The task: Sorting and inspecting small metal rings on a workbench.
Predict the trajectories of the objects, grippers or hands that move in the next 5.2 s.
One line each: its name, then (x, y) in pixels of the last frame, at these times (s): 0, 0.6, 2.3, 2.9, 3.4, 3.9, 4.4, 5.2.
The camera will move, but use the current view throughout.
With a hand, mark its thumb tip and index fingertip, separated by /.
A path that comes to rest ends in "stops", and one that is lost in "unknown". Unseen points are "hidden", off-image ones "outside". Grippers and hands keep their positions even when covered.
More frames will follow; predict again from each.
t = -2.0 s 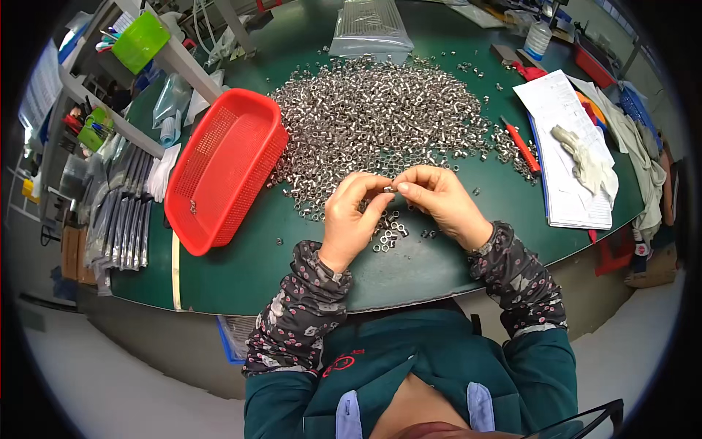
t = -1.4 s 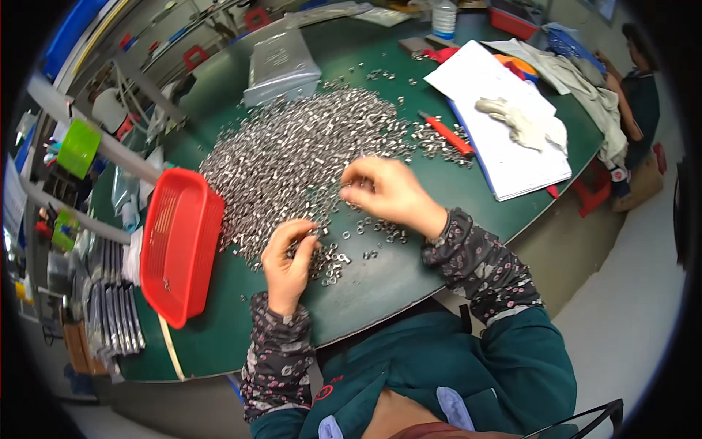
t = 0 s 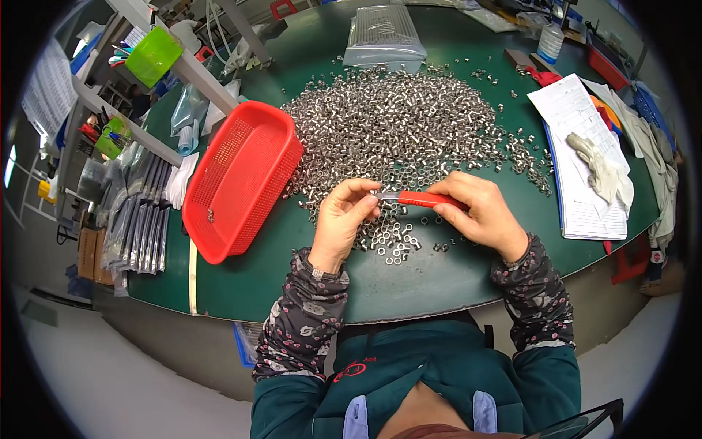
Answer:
red utility knife: (426, 200) (430, 193) (516, 150) (517, 156) stops
small metal ring: (375, 193) (367, 192) (411, 220) hidden hidden hidden hidden hidden
left hand: (373, 198)/(374, 185) (359, 192)/(367, 186) (404, 224)/(406, 214) (403, 227)/(413, 213) (380, 242)/(388, 222) (420, 299)/(418, 241) (407, 308)/(409, 247) (397, 269)/(378, 207)
right hand: (436, 210)/(434, 194) (439, 207)/(436, 185) (518, 152)/(525, 145) (451, 221)/(455, 211) (457, 240)/(462, 234) (494, 209)/(492, 190) (432, 286)/(422, 242) (399, 256)/(392, 204)

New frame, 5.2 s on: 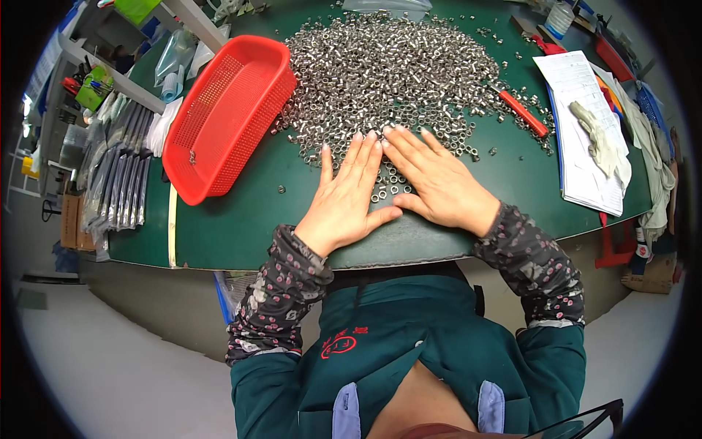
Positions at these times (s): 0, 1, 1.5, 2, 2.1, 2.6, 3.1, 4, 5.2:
left hand: (393, 214)/(376, 146) (397, 249)/(385, 177) (393, 239)/(376, 169) unknown
right hand: (396, 199)/(391, 144) (406, 220)/(403, 167) (400, 219)/(395, 162) (422, 230)/(413, 173) (424, 228)/(416, 171) (432, 226)/(428, 169) (443, 211)/(448, 154) (438, 219)/(437, 163) (439, 217)/(437, 163)

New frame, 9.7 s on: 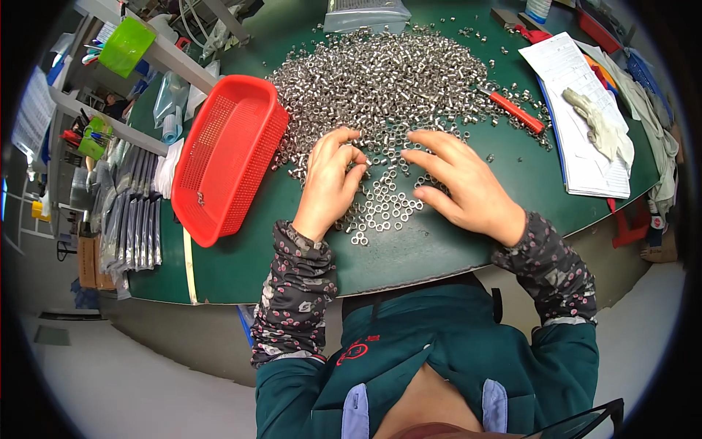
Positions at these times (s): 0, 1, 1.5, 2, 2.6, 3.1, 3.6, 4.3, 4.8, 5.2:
left hand: (358, 169)/(355, 165) (355, 158)/(353, 153) (352, 159)/(349, 152) (363, 156)/(355, 144) (363, 172)/(363, 161) (374, 179)/(373, 173) (378, 167)/(380, 159) (390, 170)/(383, 164) (384, 169)/(380, 166) (360, 166)/(361, 160)
right hand: (417, 193)/(405, 153) (391, 191)/(397, 173) (399, 165)/(395, 153) (406, 179)/(392, 148) (488, 113)/(487, 106) (419, 161)/(416, 149) (415, 162)/(413, 155) (413, 164)/(414, 159) (401, 167)/(400, 161) (405, 164)/(405, 159)

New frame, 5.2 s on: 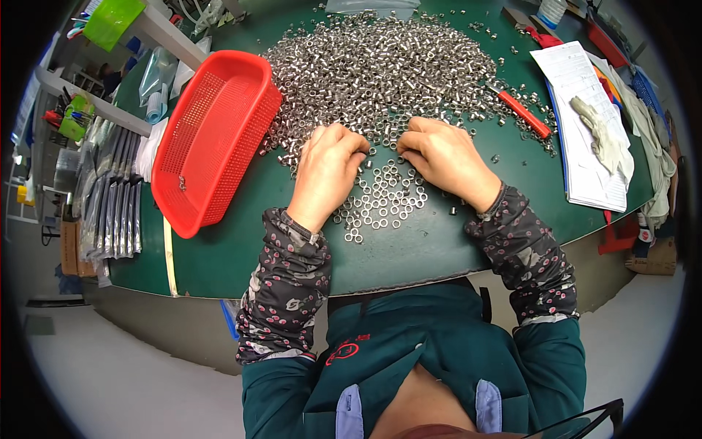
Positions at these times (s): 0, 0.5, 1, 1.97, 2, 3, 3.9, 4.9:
left hand: (358, 155)/(360, 148) (371, 157)/(366, 153) (342, 141)/(346, 135) (345, 170)/(347, 159) (344, 172)/(345, 161) (347, 171)/(347, 163) (307, 154)/(308, 144) (337, 179)/(336, 172)
right hand: (406, 156)/(406, 150) (420, 149)/(418, 143) (410, 151)/(414, 143) (367, 172)/(368, 162) (365, 172)/(366, 162) (362, 168)/(367, 163) (369, 178)/(374, 173) (365, 169)/(365, 161)

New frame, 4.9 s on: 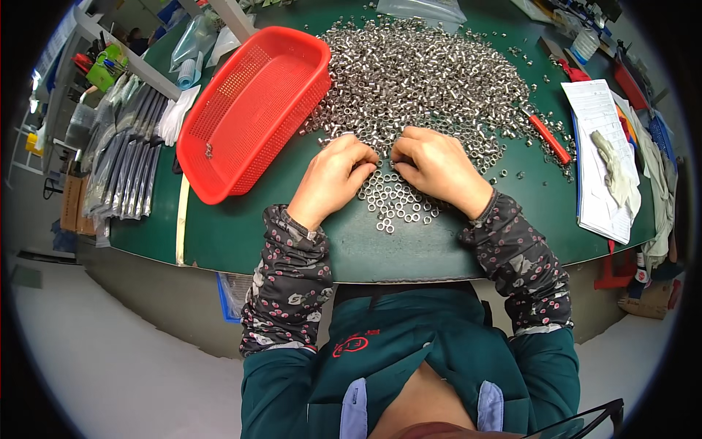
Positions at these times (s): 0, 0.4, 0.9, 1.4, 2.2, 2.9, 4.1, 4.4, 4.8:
left hand: (372, 171)/(372, 164) (377, 166)/(379, 159) (365, 149)/(362, 146) (328, 144)/(326, 133) (347, 176)/(372, 160) (367, 161)/(371, 150) (372, 162)/(371, 156) (371, 160)/(373, 154) (369, 155)/(372, 147)
right hand: (400, 166)/(402, 158) (398, 170)/(400, 163) (400, 171)/(401, 164) (394, 166)/(393, 162) (416, 162)/(401, 156) (403, 157)/(399, 149) (405, 156)/(403, 154) (406, 156)/(404, 154) (411, 154)/(409, 151)

